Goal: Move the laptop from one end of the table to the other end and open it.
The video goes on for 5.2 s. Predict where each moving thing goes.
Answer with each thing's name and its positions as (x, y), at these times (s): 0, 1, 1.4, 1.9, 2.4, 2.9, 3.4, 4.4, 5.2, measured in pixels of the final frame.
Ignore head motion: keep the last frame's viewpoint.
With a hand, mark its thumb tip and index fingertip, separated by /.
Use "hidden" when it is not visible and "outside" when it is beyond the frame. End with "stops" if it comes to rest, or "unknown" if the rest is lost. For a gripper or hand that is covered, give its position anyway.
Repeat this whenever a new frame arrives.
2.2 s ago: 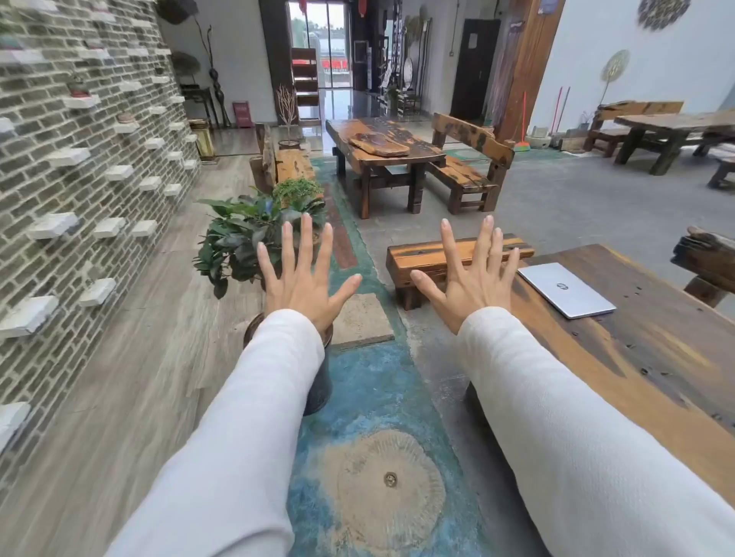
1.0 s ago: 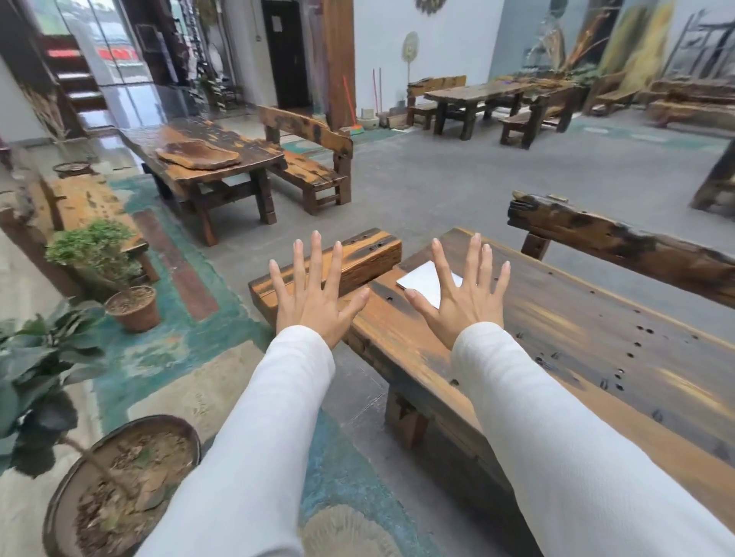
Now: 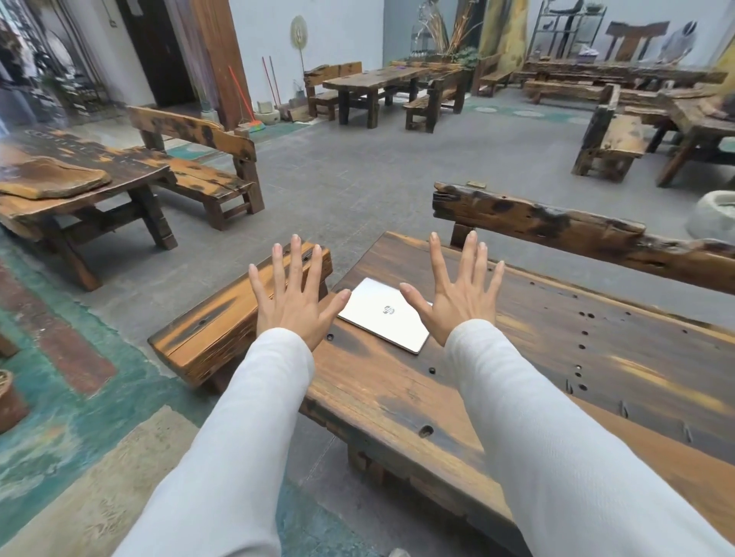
silver HP laptop: (387, 312) (387, 312) (387, 312) (387, 312) (387, 309) (388, 312) (387, 308) (467, 342) (618, 509)
left hand: (344, 287)/(313, 246) (367, 238)/(348, 220) (358, 241)/(345, 235) (363, 269)/(352, 271) (366, 274)/(356, 281) (367, 274)/(352, 284) (360, 268)/(352, 282) (423, 289)/(426, 296) (558, 380)/(560, 387)
right hand: (405, 280)/(439, 235) (419, 244)/(443, 224) (416, 258)/(441, 253) (419, 302)/(444, 306) (417, 308)/(441, 316) (420, 311)/(436, 325) (418, 316)/(422, 326) (525, 376)/(533, 382) outside

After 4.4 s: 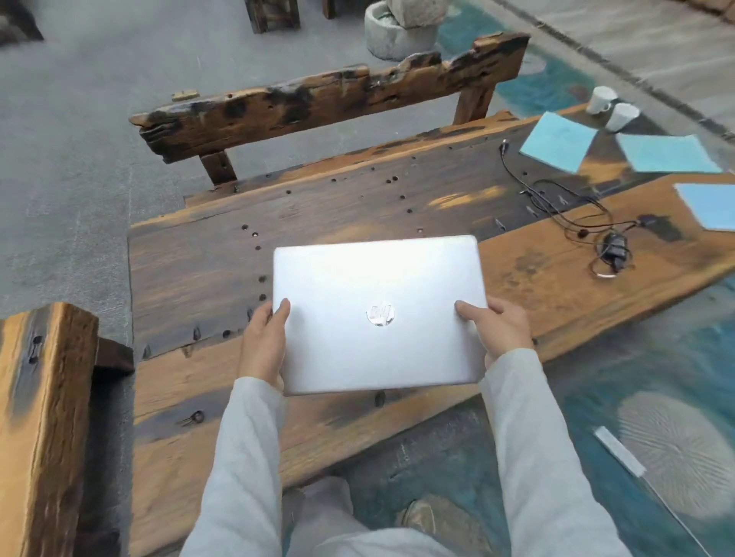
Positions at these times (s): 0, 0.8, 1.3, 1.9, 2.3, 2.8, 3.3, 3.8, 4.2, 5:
silver HP laptop: (380, 314) (590, 353) (617, 297) (596, 231) (594, 203) (566, 175) (538, 210) (510, 234) (496, 241) (491, 243)
left hand: (285, 298)/(292, 299) (496, 290)/(501, 294) (534, 232)/(538, 232) (519, 180)/(525, 179) (515, 164)/(513, 164) (505, 159)/(506, 158) (504, 195)/(506, 197) (473, 207)/(456, 231) (457, 215)/(446, 244) (456, 227)/(445, 244)
right hand: (456, 302)/(463, 301) (718, 393)/(731, 388) outside (698, 234)/(705, 234) (690, 194)/(698, 193) (636, 154)/(639, 152) (588, 184)/(587, 182) (558, 213)/(567, 206) (537, 217)/(542, 214) (530, 220)/(537, 216)

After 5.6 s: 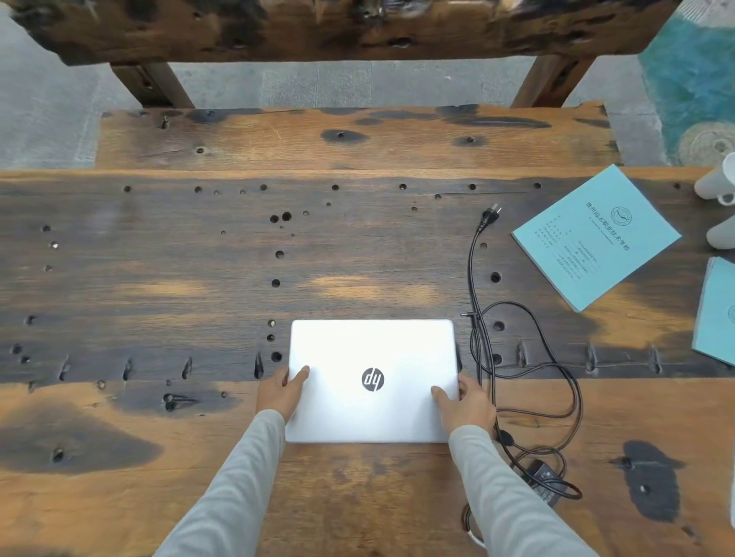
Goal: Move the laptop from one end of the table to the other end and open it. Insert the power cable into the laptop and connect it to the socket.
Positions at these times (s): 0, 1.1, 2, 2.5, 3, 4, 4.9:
silver HP laptop: (372, 380) (372, 381) (370, 384) (371, 380) (370, 386) (362, 348) (371, 349)
left hand: (305, 368)/(299, 373) (295, 388)/(287, 393) (343, 490)/(309, 439) (332, 465)/(325, 428) (327, 469)/(321, 419) (313, 470)/(321, 418) (401, 435)/(389, 393)
right hand: (434, 390)/(454, 381) (454, 394)/(449, 402) (386, 425)/(379, 435) (385, 418)/(386, 426) (396, 389)/(398, 388) (418, 189)/(417, 226) (541, 375)/(538, 372)

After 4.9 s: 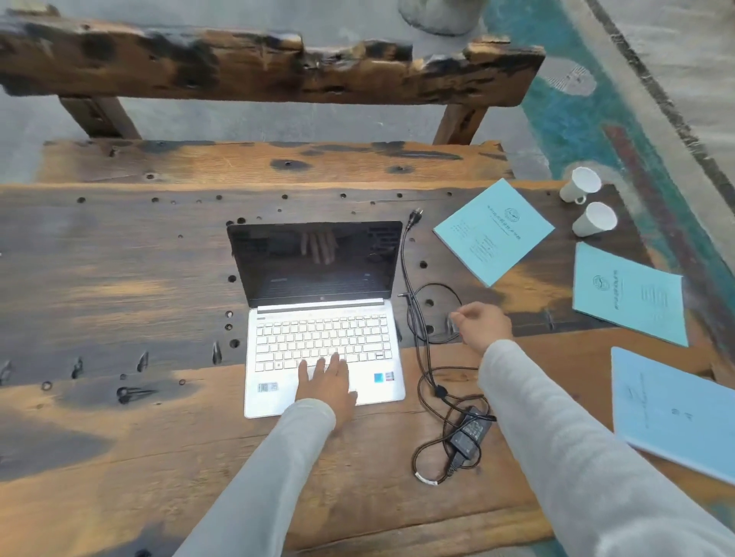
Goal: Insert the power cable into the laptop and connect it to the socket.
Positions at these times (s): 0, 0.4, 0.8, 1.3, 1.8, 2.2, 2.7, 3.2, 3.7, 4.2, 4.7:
black power cable with adapter: (442, 388) (442, 388) (466, 329) (475, 335) (454, 345) (460, 342) (454, 342) stops
left hand: (351, 387)/(340, 356) (397, 337)/(387, 313) (396, 325)/(387, 307) (395, 328)/(386, 305) (397, 328)/(386, 304) (396, 329)/(387, 307) (393, 333)/(386, 313) stops
right hand: (454, 315)/(453, 315) (411, 314)/(407, 309) (410, 307)/(416, 305) (434, 320)/(438, 306) (438, 285)/(437, 300) (416, 312)/(410, 309) (403, 307)/(402, 309) (405, 304)/(402, 305) (401, 308)/(401, 306) (399, 308)/(398, 307) (400, 310)/(400, 313)

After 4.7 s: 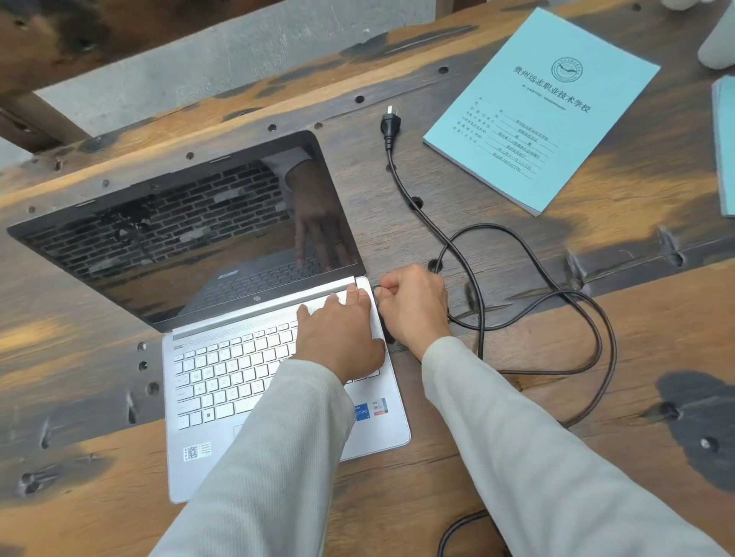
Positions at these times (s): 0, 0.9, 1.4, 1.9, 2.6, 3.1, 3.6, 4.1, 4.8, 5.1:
silver HP laptop: (261, 319) (261, 320) (277, 335) (277, 335) (277, 335) (277, 335) (277, 335) hidden hidden hidden
black power cable with adapter: (481, 330) (475, 407) (551, 477) outside hidden hidden hidden hidden outside outside
left hand: (380, 338)/(363, 290) (398, 323)/(377, 302) (541, 233)/(575, 259) outside unknown
right hand: (385, 290)/(387, 295) (419, 210)/(412, 205) (483, 149)/(467, 141) (723, 176)/(679, 179) unknown

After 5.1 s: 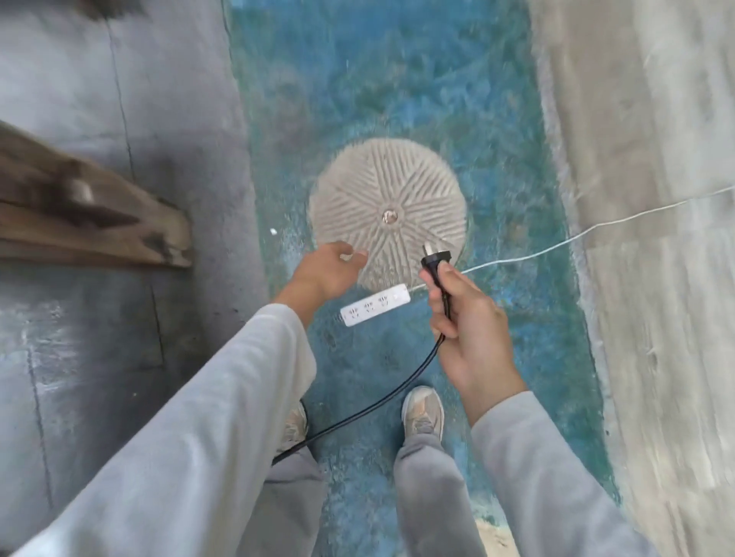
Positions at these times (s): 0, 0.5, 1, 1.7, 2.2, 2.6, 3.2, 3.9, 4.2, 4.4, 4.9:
black power cable with adapter: (385, 399) (387, 367) (387, 375) (537, 526) hidden hidden hidden hidden hidden hidden hidden
white power strip: (374, 304) (378, 303) (371, 296) (480, 188) hidden hidden hidden hidden hidden hidden outside
left hand: (365, 249)/(354, 252) (360, 333)/(354, 297) (350, 316)/(344, 292) (439, 192)/(409, 187) unknown
right hand: (434, 273)/(429, 267) (394, 305)/(388, 304) (399, 296)/(394, 294) (585, 225)/(572, 195) unknown

